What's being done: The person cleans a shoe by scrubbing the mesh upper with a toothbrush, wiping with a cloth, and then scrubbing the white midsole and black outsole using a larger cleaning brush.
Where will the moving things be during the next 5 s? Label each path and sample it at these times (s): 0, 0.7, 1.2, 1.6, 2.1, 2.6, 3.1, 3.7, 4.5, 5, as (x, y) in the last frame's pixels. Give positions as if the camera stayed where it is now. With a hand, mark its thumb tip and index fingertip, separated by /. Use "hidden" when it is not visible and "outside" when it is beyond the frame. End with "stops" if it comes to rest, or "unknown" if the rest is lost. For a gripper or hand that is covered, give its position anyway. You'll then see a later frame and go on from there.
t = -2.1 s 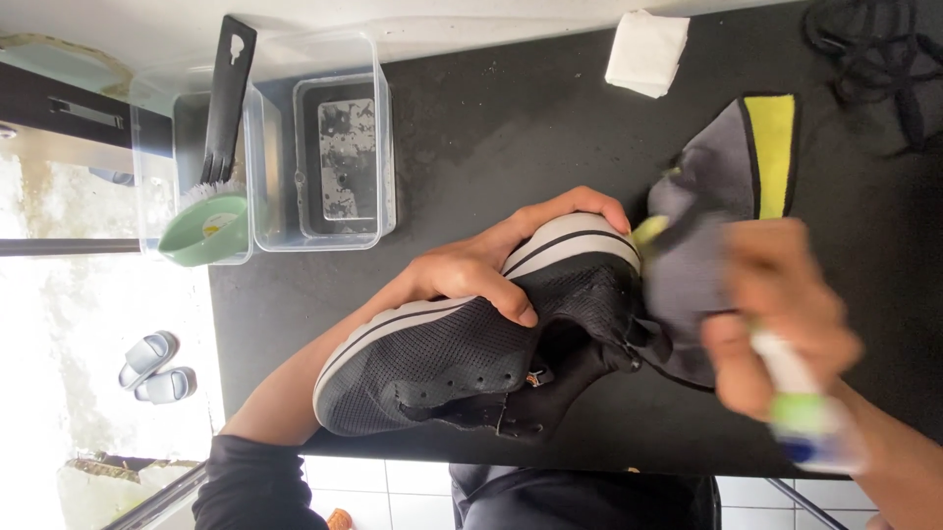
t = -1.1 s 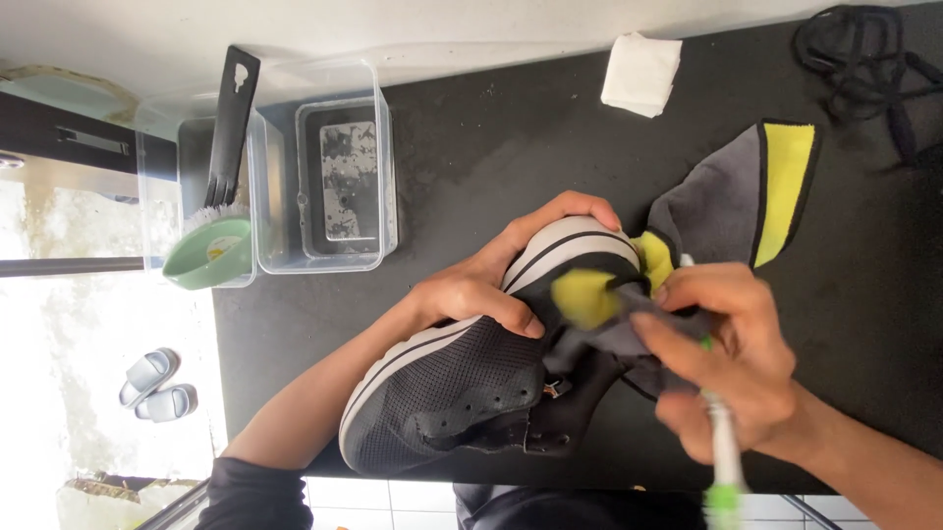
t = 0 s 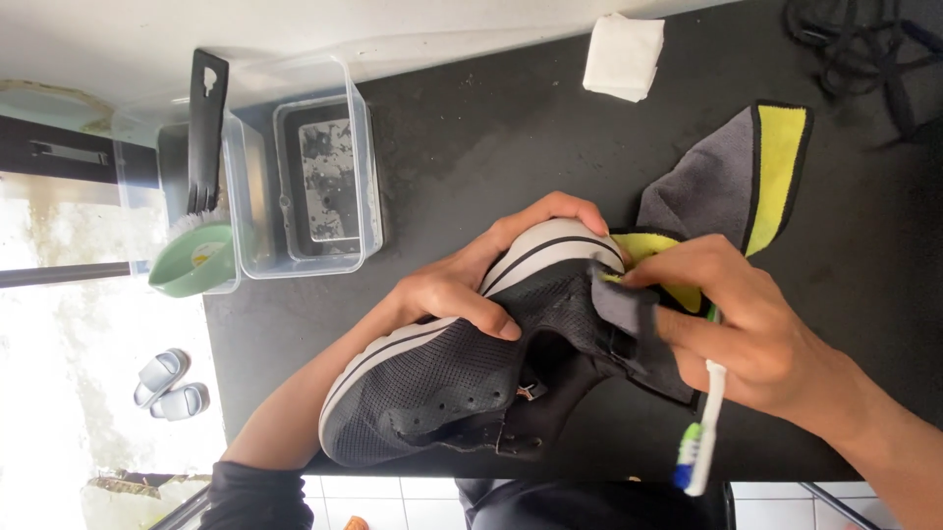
black mesh sneaker with white sole: (479, 361) (470, 367) (457, 316) (501, 332) (491, 350) (483, 363) (499, 352) (487, 358) (465, 356) (462, 359)
white and green toothbrush: (713, 375) (718, 367) (658, 418) (673, 408) (736, 307) (699, 288) (770, 293) (684, 292) (664, 315) (662, 333)
gray and yellow cloth: (704, 236) (697, 233) (624, 270) (668, 226) (673, 211) (680, 196) stops
left hand: (516, 333)/(602, 236) (521, 341)/(606, 242) (463, 259)/(532, 126) (498, 303)/(575, 184) (520, 316)/(590, 207) (558, 319)/(613, 252) (528, 284)/(585, 246) (506, 284)/(569, 266) (551, 277)/(577, 274) (559, 296)/(580, 277)
right hand: (659, 298)/(667, 323) (652, 287)/(612, 285) (599, 392)/(585, 383) (621, 336)/(620, 335) (676, 312)/(654, 242) (690, 290)/(670, 256) (722, 298)/(708, 259) (647, 314)/(660, 288) (619, 351)/(630, 313) (587, 381)/(662, 345)

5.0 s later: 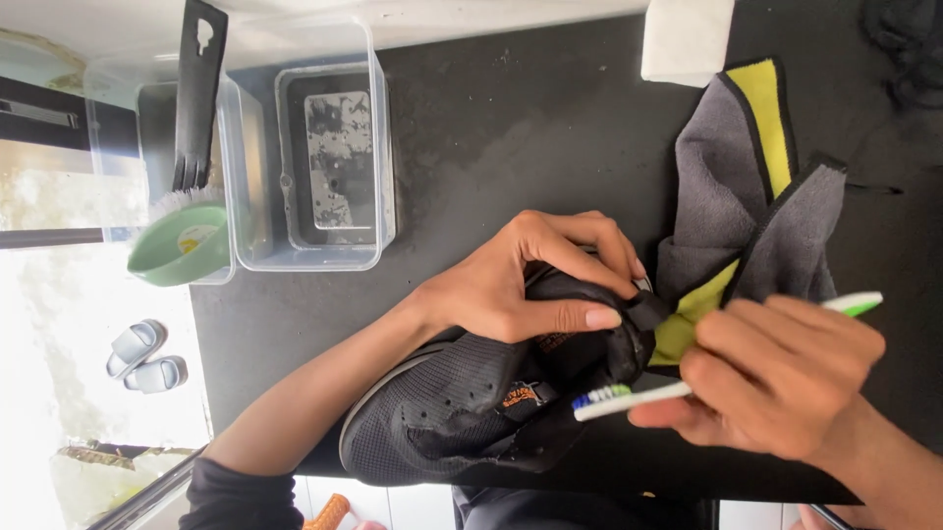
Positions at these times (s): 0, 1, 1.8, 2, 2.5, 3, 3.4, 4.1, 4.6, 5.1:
black mesh sneaker with white sole: (498, 386) (514, 398) (568, 446) (564, 441) (546, 397) (514, 371) (534, 364) (533, 365) (533, 372) (507, 379)
white and green toothbrush: (722, 368) (762, 338) (708, 294) (669, 293) (647, 203) (618, 211) (676, 181) (649, 206) (668, 211) (651, 266)
left hand: (613, 322)/(637, 302) (631, 325)/(636, 296) (565, 305)/(583, 265) (539, 285)/(545, 269) (523, 278)/(516, 255) (468, 300)/(511, 238) (487, 297)/(514, 230) (486, 300)/(507, 241) (491, 297)/(511, 226) (467, 288)/(507, 209)
right hand: (637, 418)/(715, 377) (665, 371)/(767, 356) (573, 277)/(706, 329) (527, 284)/(657, 323) (515, 238)/(616, 259) (490, 272)/(600, 260) (532, 217)/(643, 223) (524, 221)/(652, 233) (539, 216)/(669, 248) (505, 264)/(637, 298)

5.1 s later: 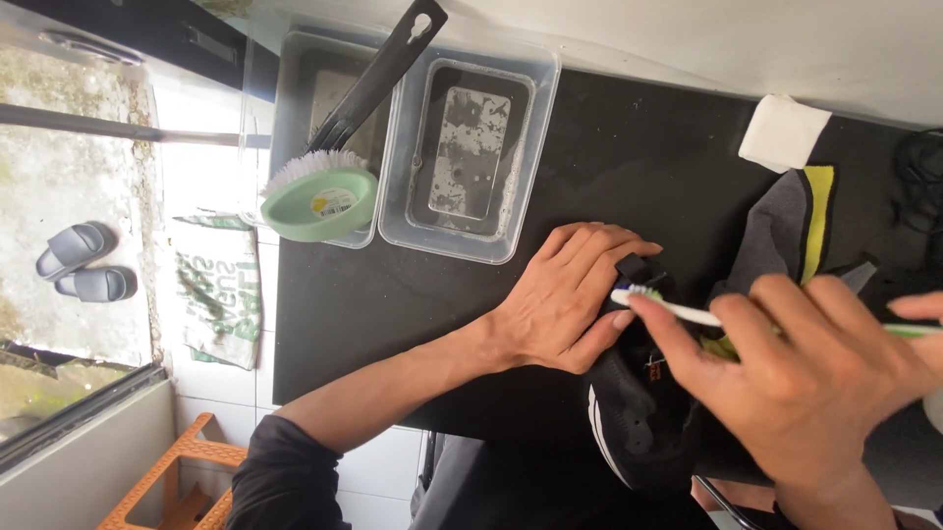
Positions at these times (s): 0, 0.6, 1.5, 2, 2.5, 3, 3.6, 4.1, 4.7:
black mesh sneaker with white sole: (642, 383) (634, 375) (650, 381) (653, 380) (650, 385) (649, 383) (633, 388) (629, 403) (629, 409)
white and green toothbrush: (759, 322) (768, 327) (746, 287) (740, 283) (742, 252) (767, 252) (799, 299) (671, 323) (672, 323)
gray and yellow cloth: (784, 250) (784, 250) (784, 250) (784, 250) (784, 250) (784, 250) (764, 297) (602, 252) (613, 272)
left hand: (629, 313)/(650, 252) (648, 309)/(665, 249) (608, 315)/(662, 280) (596, 318)/(666, 275) (591, 326)/(663, 276) (592, 326)/(662, 273) (598, 335)/(652, 259) (621, 357)/(604, 327) (571, 373)/(647, 232)
right hand: (632, 290)/(736, 340) (661, 274)/(753, 326) (663, 314)/(713, 317) (617, 314)/(703, 312) (631, 296)/(714, 284) (648, 279)/(733, 275) (754, 317)/(777, 309) (660, 313)/(609, 308) (593, 309)/(640, 249)

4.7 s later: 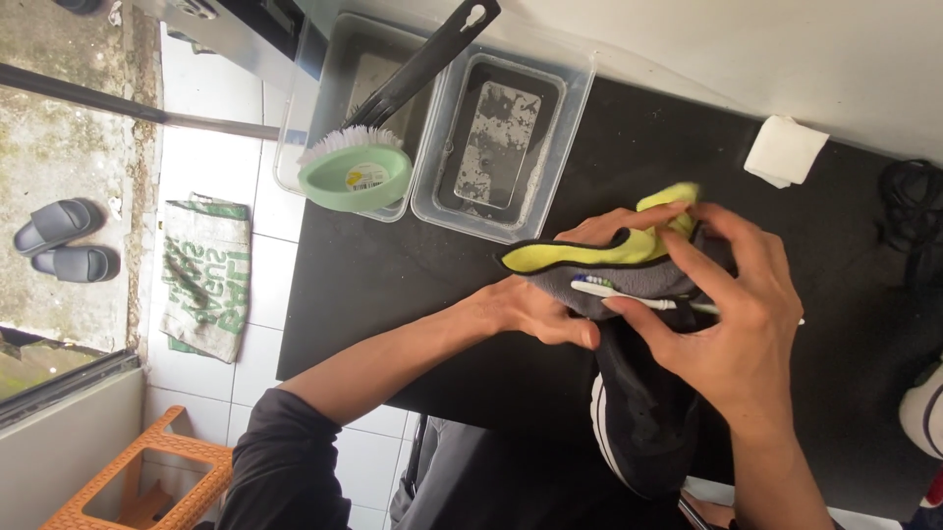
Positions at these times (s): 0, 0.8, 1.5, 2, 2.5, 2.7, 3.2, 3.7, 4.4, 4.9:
black mesh sneaker with white sole: (645, 380) (661, 371) (658, 364) (659, 377) (782, 309) (773, 307) (773, 292) (760, 282) (799, 295) (775, 288)
white and green toothbrush: (685, 305) (914, 254) (841, 298) (878, 336) (870, 440) (866, 481) (788, 456) (768, 517) (768, 513) (825, 524)
gray and yellow cloth: (626, 262) (827, 245) (812, 254) (821, 287) (854, 459) (875, 421) (769, 409) (776, 463) (809, 425) (837, 421)
left hand: (594, 341)/(666, 220) (658, 366)/(672, 196) (632, 347)/(660, 193) (651, 335)/(669, 267) (727, 346)/(753, 350) (702, 362)/(681, 346) (695, 405)/(663, 374) (646, 402)/(650, 368) (764, 416)/(700, 384) (670, 350)/(665, 356)
right hand: (610, 291)/(659, 236) (881, 273)/(897, 259) (816, 271)/(867, 254) (809, 296)/(897, 281) (880, 481)/(891, 455) (855, 413)/(896, 415) (755, 405)/(790, 400) (715, 479)/(687, 454) (747, 477)/(740, 436) (797, 441)/(816, 427)

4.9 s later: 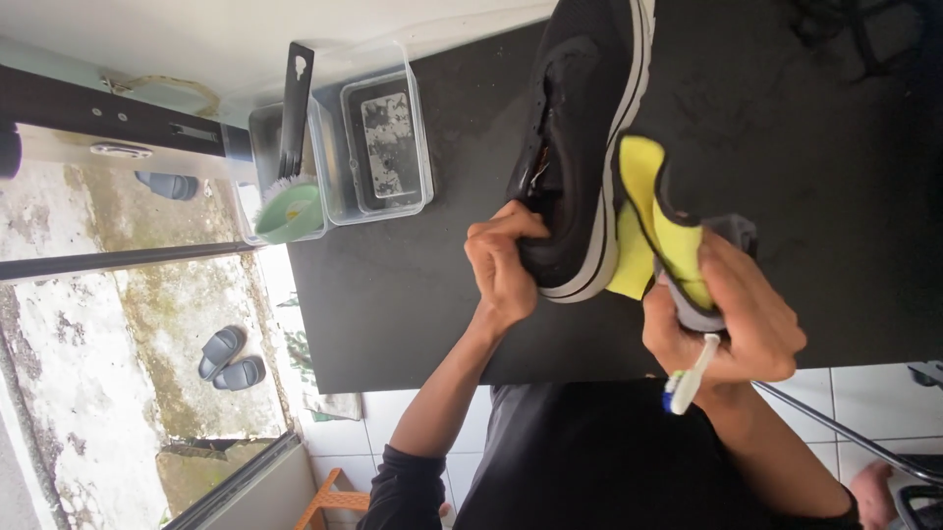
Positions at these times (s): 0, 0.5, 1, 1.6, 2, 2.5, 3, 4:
black mesh sneaker with white sole: (582, 144) (561, 140) (548, 146) (528, 156) (540, 161) stops
white and green toothbrush: (710, 342) (625, 323) (704, 244) (677, 258) (593, 316) (624, 277) (592, 329) (600, 295)
gray and yellow cloth: (670, 236) (595, 263) (666, 178) (663, 190) (670, 205) stops
left hand: (485, 235)/(549, 251) (406, 275)/(511, 257) (511, 253)/(476, 255) (422, 264)/(460, 258) (391, 293)/(473, 267) (402, 296)/(496, 267) (425, 283)/(506, 263) (427, 278)/(506, 264)
right hand: (657, 272)/(670, 251) (568, 305)/(562, 277) (655, 193)/(681, 156) (600, 225)/(658, 165) (486, 323)/(550, 281) (534, 272)/(551, 249) (528, 257)/(537, 258) (532, 311)/(579, 213)

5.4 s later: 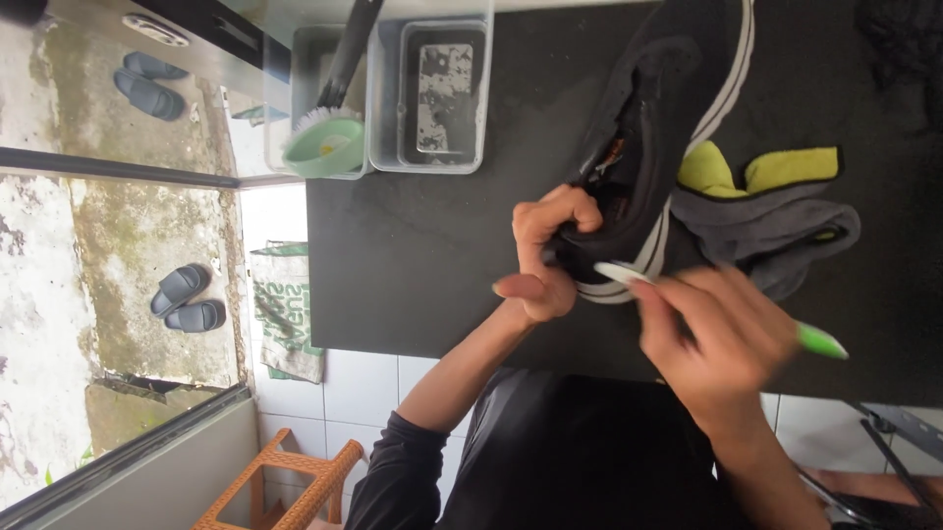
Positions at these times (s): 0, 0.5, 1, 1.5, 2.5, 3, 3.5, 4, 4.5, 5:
black mesh sneaker with white sole: (651, 135) (649, 150) (660, 167) (668, 179) (663, 170) (660, 169) (655, 164) (659, 172) (656, 170) (650, 166)
white and green toothbrush: (715, 309) (686, 336) (761, 339) (698, 279) (692, 361) (781, 300) (697, 315) (724, 314) (688, 308) (701, 345)
gray and yellow cloth: (763, 211) (708, 262) (726, 269) (710, 239) (684, 271) (784, 218) stops
left hand: (491, 297)/(571, 250) (499, 315)/(592, 260) (474, 321)/(593, 265) (473, 311)/(604, 272) (475, 299)/(580, 275) (469, 292)/(567, 266) (477, 297)/(569, 267) (509, 313)/(584, 277) (490, 318)/(582, 276) (489, 319)/(581, 275)
right hand: (647, 273)/(658, 291) (659, 315)/(645, 295) (686, 316)/(710, 303) (670, 260)/(679, 256) (648, 319)/(632, 304) (744, 306)/(749, 275) (610, 303)/(640, 310) (630, 304)/(670, 310) (615, 301)/(646, 307) (615, 284)/(640, 279)

